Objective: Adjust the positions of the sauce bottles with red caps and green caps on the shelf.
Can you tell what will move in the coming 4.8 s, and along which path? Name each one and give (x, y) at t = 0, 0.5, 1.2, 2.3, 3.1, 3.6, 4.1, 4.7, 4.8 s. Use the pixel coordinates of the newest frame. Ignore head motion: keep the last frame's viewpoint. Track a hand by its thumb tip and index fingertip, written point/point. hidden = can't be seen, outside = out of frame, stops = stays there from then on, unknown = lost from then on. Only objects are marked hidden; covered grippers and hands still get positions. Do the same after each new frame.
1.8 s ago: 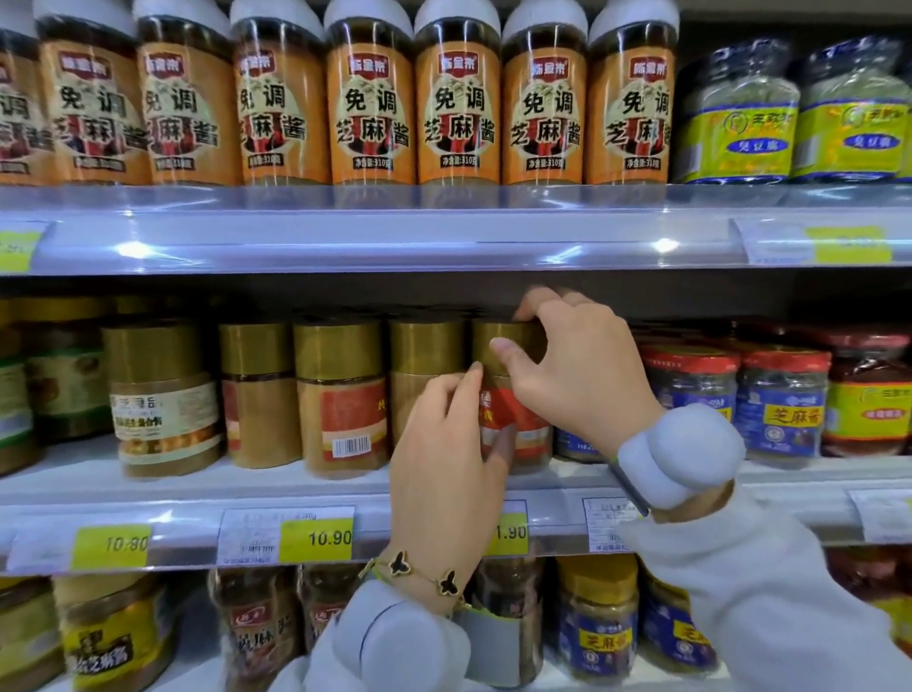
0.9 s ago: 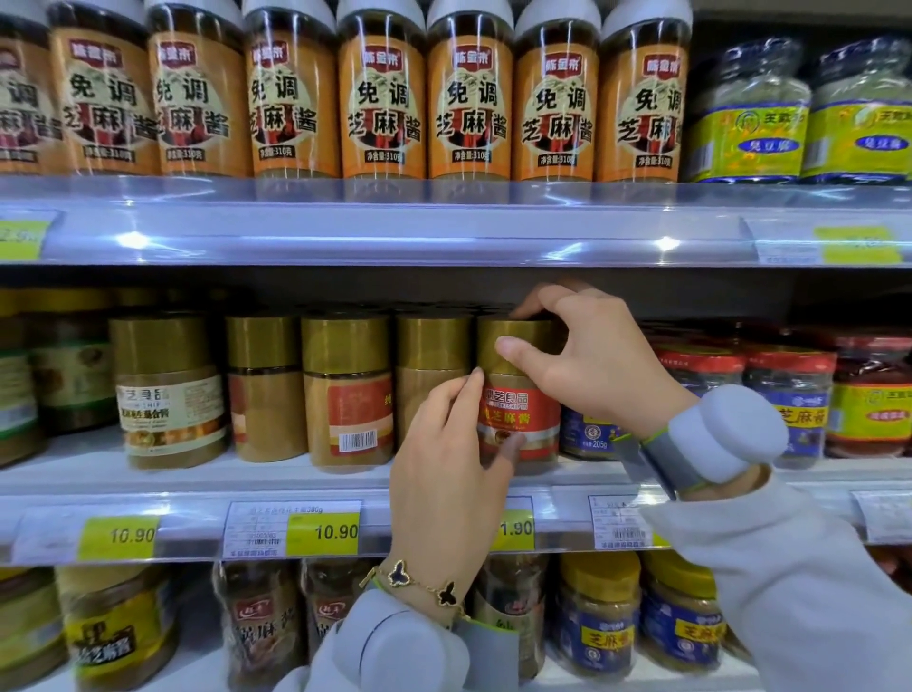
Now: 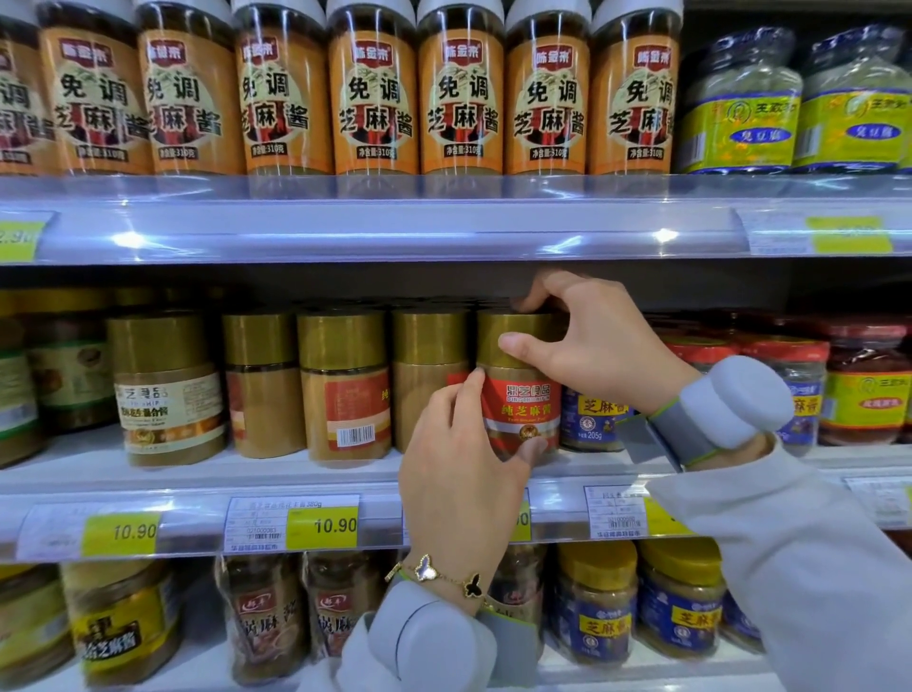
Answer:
left hand: (546, 439)/(481, 363) (497, 424)/(454, 361) (440, 431)/(397, 364) (445, 429)/(386, 353) (449, 426)/(386, 353) (448, 431)/(386, 357) stops
right hand: (497, 336)/(517, 315) (487, 340)/(488, 307) (451, 316)/(431, 297) (432, 322)/(426, 300) (452, 330)/(430, 297) (445, 326)/(436, 299) stops

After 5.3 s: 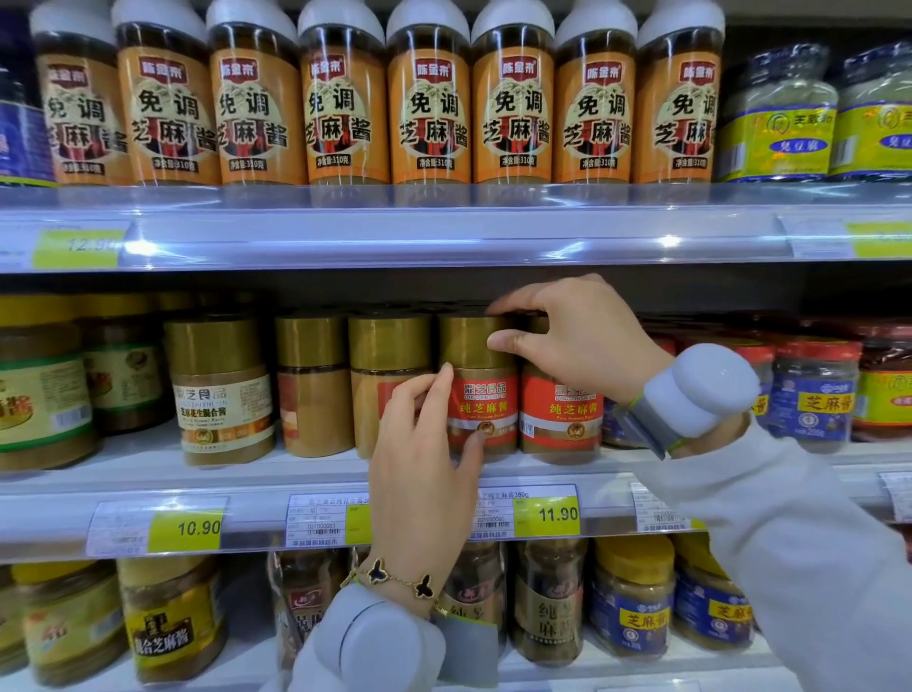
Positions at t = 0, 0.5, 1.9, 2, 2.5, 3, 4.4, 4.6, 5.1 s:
left hand: (479, 431)/(446, 361) (407, 434)/(333, 381) (402, 431)/(350, 367) (400, 429)/(352, 368) (405, 430)/(352, 366) (402, 433)/(351, 369) (379, 423)/(360, 372) (333, 426)/(330, 379) (235, 431)/(249, 365)
right hand: (484, 331)/(480, 302) (422, 351)/(410, 300) (412, 336)/(397, 301) (407, 333)/(396, 302) (409, 334)/(404, 296) (398, 332)/(400, 299) (400, 337)/(400, 300) (376, 323)/(373, 295) (290, 331)/(303, 299)

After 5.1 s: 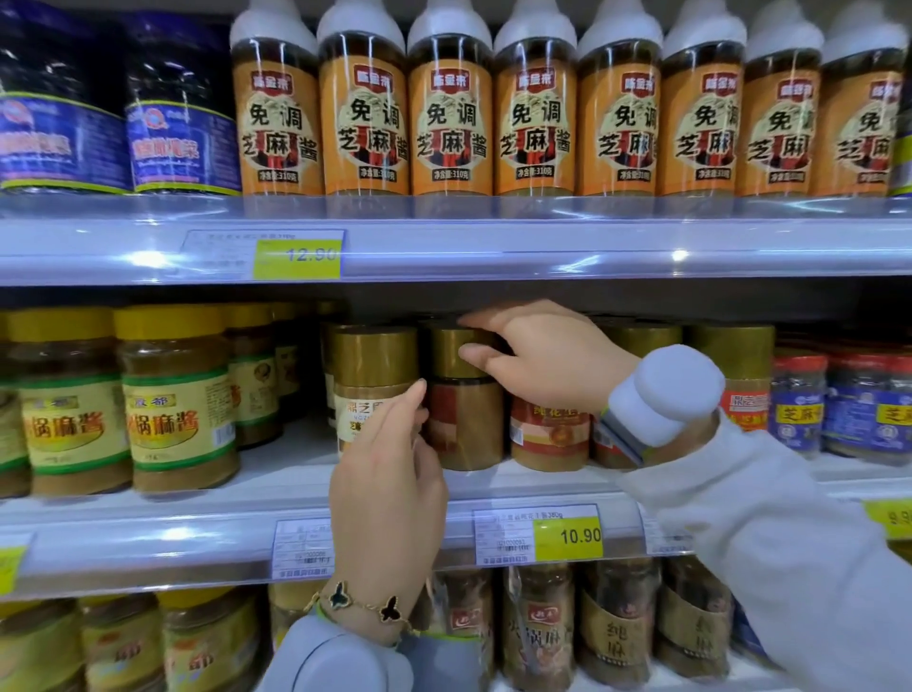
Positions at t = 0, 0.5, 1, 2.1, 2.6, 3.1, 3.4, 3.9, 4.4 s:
gold-capped jar with white label: (378, 404) (378, 404) (378, 404) (378, 404) (378, 404) (378, 404) (375, 402) (361, 401) (356, 403)
left hand: (410, 444)/(425, 377) (428, 440)/(432, 383) (444, 441)/(432, 385) (471, 451)/(438, 387) (472, 454)/(438, 386) (420, 438)/(367, 376) (419, 425)/(313, 369) (400, 420)/(307, 381) (373, 445)/(293, 362)
right hand: (461, 341)/(455, 309) (438, 337)/(444, 322) (447, 340)/(440, 318) (454, 344)/(434, 317) (448, 347)/(438, 310) (460, 345)/(442, 312) (421, 360)/(407, 320) (419, 366)/(400, 334) (405, 367)/(379, 318)

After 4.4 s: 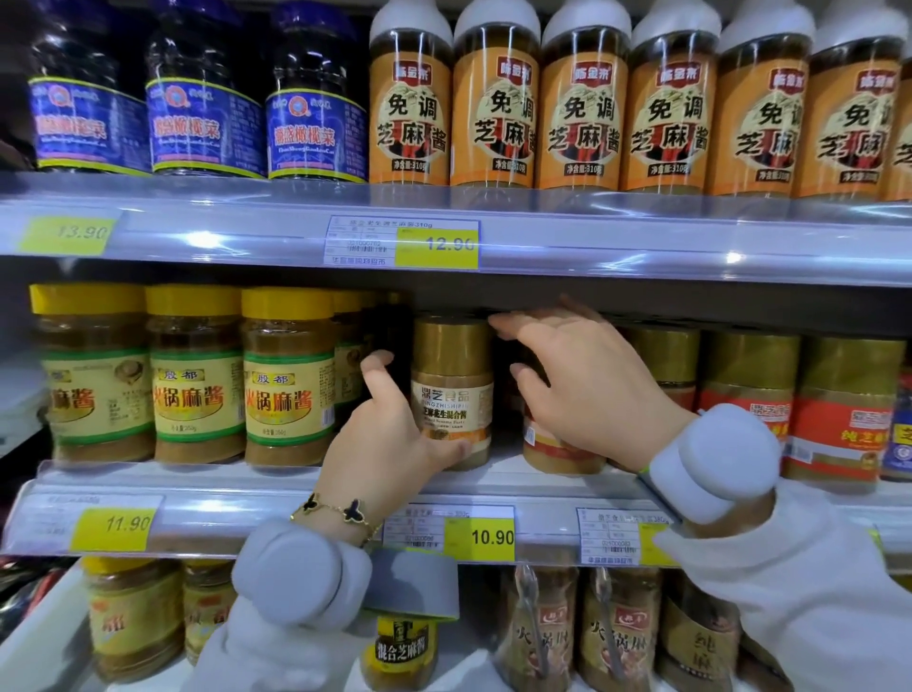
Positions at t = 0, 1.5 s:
left hand: (472, 435)/(396, 348) (514, 415)/(453, 336)
right hand: (514, 359)/(488, 310) (596, 385)/(586, 315)

